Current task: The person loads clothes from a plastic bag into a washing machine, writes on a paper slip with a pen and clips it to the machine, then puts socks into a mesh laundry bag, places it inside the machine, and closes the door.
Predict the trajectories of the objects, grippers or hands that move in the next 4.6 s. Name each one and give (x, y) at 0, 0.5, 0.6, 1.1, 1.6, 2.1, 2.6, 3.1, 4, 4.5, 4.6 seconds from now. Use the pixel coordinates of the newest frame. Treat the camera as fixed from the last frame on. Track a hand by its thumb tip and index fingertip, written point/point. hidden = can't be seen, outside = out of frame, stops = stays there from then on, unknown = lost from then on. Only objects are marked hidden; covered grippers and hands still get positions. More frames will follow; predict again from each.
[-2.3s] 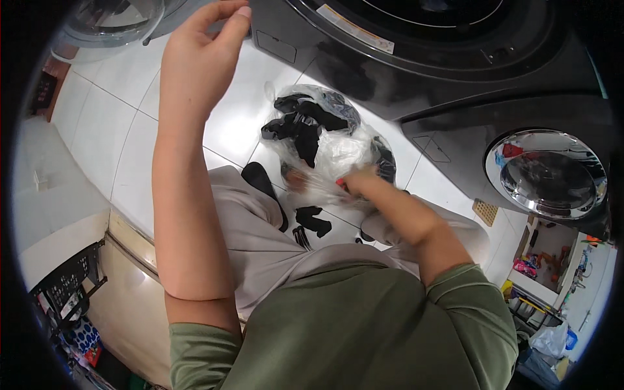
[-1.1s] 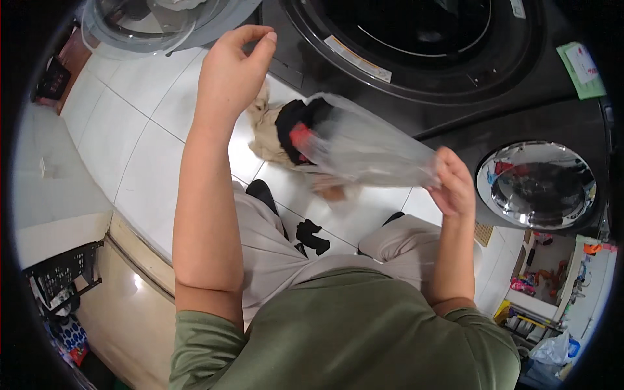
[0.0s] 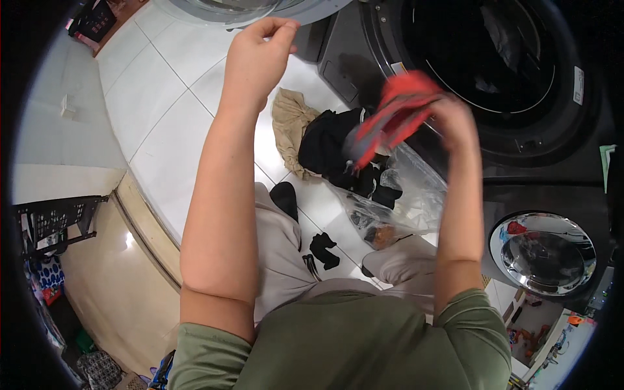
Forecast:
red and gray garment: (395, 112) (510, 48) (510, 48) hidden hidden hidden hidden hidden hidden hidden hidden
large black garment: (327, 141) (338, 138) (337, 147) (514, 103) (471, 76) (419, 75) hidden hidden hidden hidden hidden
beige garment: (291, 127) (291, 127) (291, 127) (291, 127) (291, 127) (291, 127) (300, 133) (406, 53) (511, 64) stops
small black garment: hidden hidden hidden (365, 160) (365, 160) (365, 160) (365, 160) (365, 160) (329, 135) (390, 82) (394, 83)
left hand: (294, 26)/(297, 28) (326, 24)/(323, 25) (326, 27)/(324, 28) (396, 91)/(365, 40) (307, 11)/(297, 0) (350, 30)/(340, 9) (311, 12)/(311, 9) (390, 65)/(383, 53) (270, 18)/(266, 21) (320, 11)/(323, 13) (323, 18)/(325, 19)
right hand: (431, 104)/(429, 101) (332, 148)/(322, 136) (341, 139)/(336, 131) (521, 15)/(516, 5) (520, 51)/(529, 47) (454, 61)/(455, 59) (316, 171)/(309, 159) (427, 72)/(443, 34) (322, 175)/(324, 150) (412, 94)/(414, 97) (415, 93)/(419, 98)

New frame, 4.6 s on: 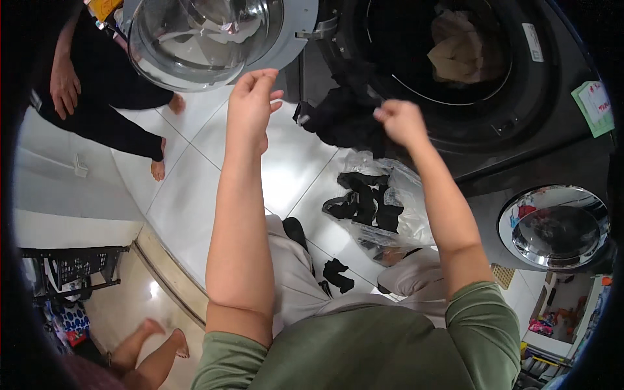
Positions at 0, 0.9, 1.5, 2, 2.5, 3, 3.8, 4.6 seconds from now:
small black garment: (343, 112) (341, 187) hidden hidden hidden hidden hidden hidden
small orange-brown cloth: (392, 256) (392, 256) (392, 256) (392, 256) (392, 256) (392, 256) (392, 256) (397, 225)
small gray garment: hidden hidden (341, 207) (341, 207) (341, 207) (371, 178) hidden hidden
long black sock: hidden hidden (363, 179) (363, 179) (363, 179) (362, 180) (361, 181) (320, 173)
left hand: (270, 73)/(274, 72) (349, 120)/(317, 121) (301, 68)/(298, 65) (288, 65)/(284, 62) (302, 68)/(303, 65) (301, 59)/(305, 57) (276, 66)/(275, 62) (293, 68)/(291, 65)
right hand: (378, 111)/(383, 114) (356, 177)/(360, 162) (368, 201)/(379, 191) (377, 251)/(382, 251) (360, 202)/(360, 197) (396, 170)/(400, 175) (382, 179)/(385, 181) (380, 254)/(382, 252)

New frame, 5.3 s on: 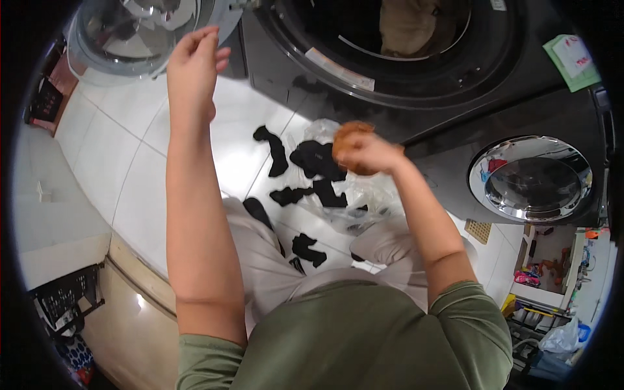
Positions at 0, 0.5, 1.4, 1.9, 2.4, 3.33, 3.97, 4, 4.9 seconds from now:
clear plastic bag: (369, 190) (369, 190) (369, 190) (369, 190) (369, 190) (369, 190) (351, 172) (352, 174) (367, 194)
small orange-brown cloth: (353, 146) hidden hidden hidden hidden hidden hidden hidden outside
black sock: (329, 193) (329, 193) (329, 193) (329, 193) (329, 193) (314, 188) hidden hidden hidden
black and gray sock: (320, 156) (320, 156) (320, 156) (320, 156) (306, 156) (251, 177) hidden hidden hidden
green paper slip with receipt and clip: (572, 61) (572, 61) (572, 61) (572, 61) (572, 61) (572, 61) (572, 61) (572, 61) (571, 47)
left hand: (213, 33)/(217, 30) (185, 41)/(188, 38) (193, 44)/(194, 40) (187, 56)/(188, 51) (180, 61)/(185, 57) (191, 46)/(194, 46) (215, 30)/(216, 30) (220, 31)/(221, 33) unknown
right hand: (341, 155)/(342, 151) (348, 67)/(349, 64) (318, 222)/(315, 219) (285, 188)/(289, 170) (313, 174)/(317, 151) (317, 196)/(324, 188) (357, 191)/(366, 190) (364, 185)/(373, 186) (397, 317)/(403, 312)

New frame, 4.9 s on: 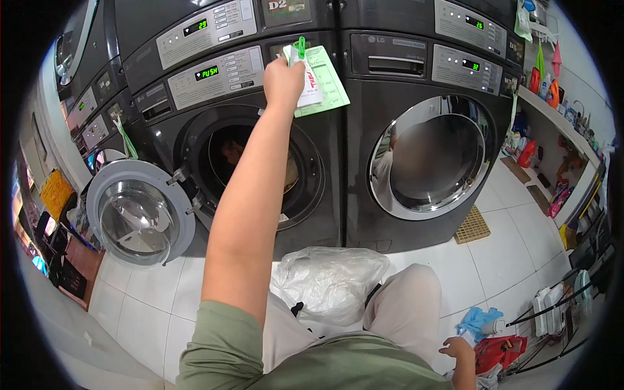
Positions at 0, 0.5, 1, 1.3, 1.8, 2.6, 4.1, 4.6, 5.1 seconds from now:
green paper slip with receipt and clip: (316, 81) (337, 64) (330, 71) (335, 84) (368, 278) (388, 285) (385, 292) (375, 257) (343, 219)
pen with black cap: hidden hidden hidden hidden (445, 372) (468, 290) (438, 285) (404, 209) (330, 174)
left hand: (301, 64)/(297, 66) (320, 48)/(312, 50) (313, 57)/(309, 52) (312, 79)/(311, 77) (374, 277)/(377, 269) (383, 287)/(387, 278) (374, 288)/(378, 283) (362, 280)/(370, 263) (331, 252)/(331, 229)
right hand: (438, 353)/(445, 345) (428, 347)/(433, 342) (420, 361)/(425, 358) (435, 373)/(435, 370) (429, 379)/(430, 383) (452, 281)/(450, 278) (408, 271)/(409, 288) (382, 232)/(384, 229) (319, 207)/(326, 195)

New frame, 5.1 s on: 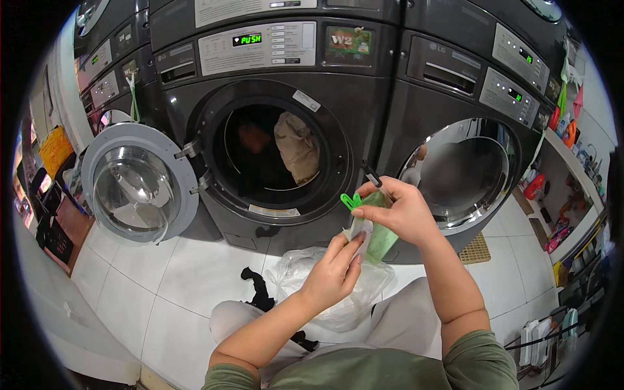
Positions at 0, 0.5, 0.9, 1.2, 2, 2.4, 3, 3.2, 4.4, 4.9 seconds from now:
green paper slip with receipt and clip: (371, 226) (398, 68) (395, 63) (405, 66) (352, 85) stops
pen with black cap: (372, 177) (416, 26) (394, 13) (383, 8) (395, 98) (427, 372) stops
left hand: (359, 262)/(364, 237) (323, 256)/(318, 230) (319, 258)/(316, 232) (324, 256)/(323, 230) (321, 249)/(328, 229) (291, 267)/(298, 257) (302, 272)/(307, 266) (299, 276)/(303, 271) (290, 275)/(291, 270) (291, 279)/(291, 274)
right hand: (360, 213)/(368, 200) (395, 36)/(390, 44) (378, 27)/(381, 36) (379, 28)/(385, 33) (403, 118)/(413, 109) (416, 377)/(417, 380) outside outside outside outside

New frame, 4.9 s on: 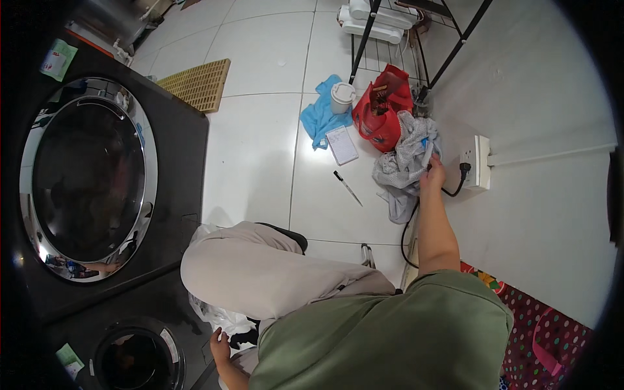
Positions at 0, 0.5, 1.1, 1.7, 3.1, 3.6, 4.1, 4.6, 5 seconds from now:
small stapler: (423, 148) (420, 150) (305, 165) (201, 281) hidden hidden hidden hidden hidden
blue marker-like tool: (425, 144) hidden hidden hidden (421, 148) (427, 115) hidden hidden hidden
left hand: (224, 333)/(220, 328) (225, 331)/(221, 325) (239, 344)/(232, 341) (253, 355)/(245, 352) (231, 344)/(223, 337) (227, 344)/(222, 339) (229, 343)/(224, 338) (222, 344)/(217, 339) (221, 346)/(214, 339)
right hand: (431, 157)/(432, 152) (419, 153)/(416, 140) (324, 152)/(319, 152) (215, 248)/(210, 247) (421, 155)/(425, 156) (429, 123)/(424, 122) (439, 87)/(444, 92) (423, 165)/(433, 161) (435, 134)/(439, 139)

